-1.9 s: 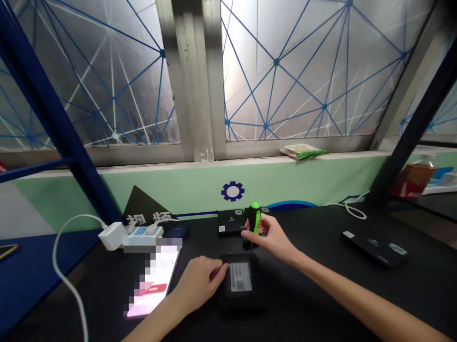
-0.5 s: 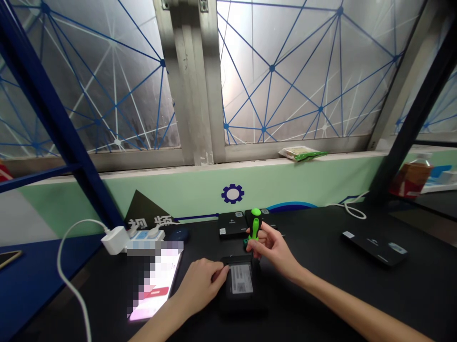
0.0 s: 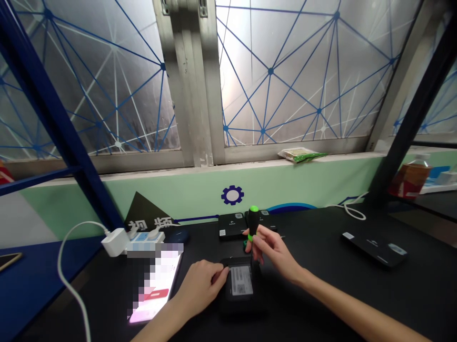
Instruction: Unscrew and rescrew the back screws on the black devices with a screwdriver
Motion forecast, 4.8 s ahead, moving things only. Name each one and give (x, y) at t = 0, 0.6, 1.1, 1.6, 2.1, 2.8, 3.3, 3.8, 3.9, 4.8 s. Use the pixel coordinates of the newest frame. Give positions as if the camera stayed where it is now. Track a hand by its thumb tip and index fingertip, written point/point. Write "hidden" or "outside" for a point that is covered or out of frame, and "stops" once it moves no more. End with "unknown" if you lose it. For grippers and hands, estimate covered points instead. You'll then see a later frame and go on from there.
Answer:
right hand: (254, 237)/(248, 240) (253, 236)/(249, 240) (247, 248)/(257, 244) (248, 246)/(256, 246) (250, 244)/(247, 249) (248, 251)/(256, 248) (249, 246)/(250, 249) (247, 257)/(256, 251) (247, 253)/(255, 252) (248, 255)/(253, 249)

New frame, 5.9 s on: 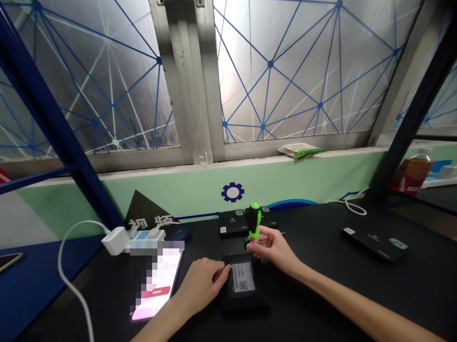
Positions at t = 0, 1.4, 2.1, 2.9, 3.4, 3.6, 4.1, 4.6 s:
right hand: (247, 250)/(251, 244) (248, 251)/(253, 247) (248, 246)/(247, 247) (250, 241)/(249, 246) (248, 250)/(253, 247) stops

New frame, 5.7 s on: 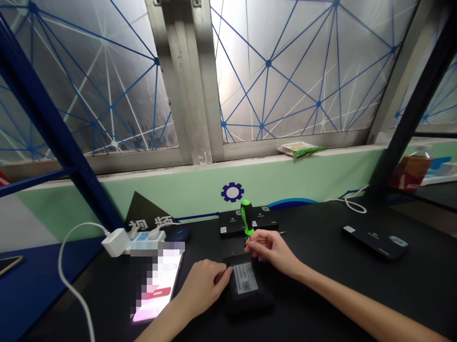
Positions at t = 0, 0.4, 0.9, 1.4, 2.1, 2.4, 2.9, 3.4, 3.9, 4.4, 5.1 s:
green and black screwdriver: (248, 223) (249, 222) (269, 213) (283, 244) (283, 246) (283, 246) (288, 239) (288, 237) (289, 233) (287, 230) (273, 228)
black device with white label: (246, 282) (246, 283) (246, 282) (247, 281) (248, 282) (247, 282) (247, 299) (240, 284) (247, 283) stops
left hand: (230, 268)/(216, 287) (230, 268)/(217, 288) (230, 268)/(217, 287) (230, 267)/(226, 272) (231, 267)/(236, 255) (231, 267)/(235, 254) (235, 277)/(217, 288) (224, 264)/(210, 279) (230, 268)/(215, 285) stops
right hand: (248, 243)/(248, 246) (250, 241)/(246, 246) (258, 231)/(254, 234) (257, 233)/(258, 255) (255, 238)/(258, 263) (256, 236)/(259, 262) (265, 227)/(269, 256) (266, 227)/(277, 257) (267, 222)/(281, 251) (265, 224)/(283, 250) (248, 226)/(273, 250)

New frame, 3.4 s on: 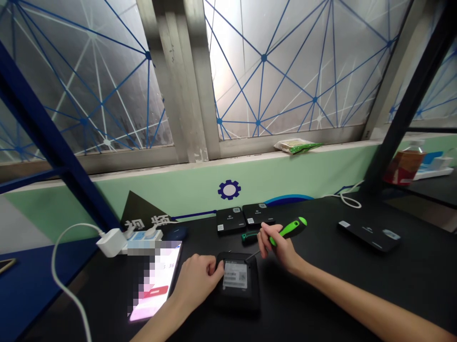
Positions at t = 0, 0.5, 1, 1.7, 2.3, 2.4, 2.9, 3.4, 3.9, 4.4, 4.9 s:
green and black screwdriver: (283, 234) (284, 229) (282, 227) (268, 225) (258, 225) (255, 224) (248, 224) (249, 227) stops
left hand: (221, 262)/(206, 277) (226, 266)/(212, 283) (226, 266)/(212, 283) (225, 266)/(213, 286) (225, 267)/(214, 287) (225, 267)/(213, 286) (225, 266)/(212, 284) (229, 268)/(213, 283) stops
right hand: (262, 224)/(272, 253) (263, 220)/(277, 248) (260, 221)/(279, 246) (244, 224)/(268, 247) (234, 229)/(257, 247) (233, 229)/(255, 247) (229, 236)/(253, 244) (233, 246)/(243, 245) (245, 242)/(250, 239) (246, 243)/(250, 236) (249, 243)/(246, 239)

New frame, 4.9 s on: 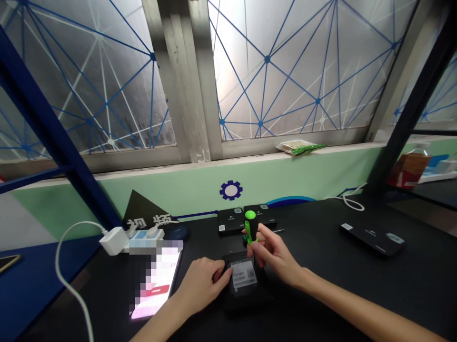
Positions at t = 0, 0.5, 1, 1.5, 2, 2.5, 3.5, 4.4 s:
right hand: (250, 243)/(248, 240) (253, 239)/(249, 242) (251, 240)/(250, 240) (250, 240)/(251, 234) (250, 242)/(252, 238) (256, 236)/(249, 241) (246, 252)/(255, 247) (248, 246)/(248, 254)

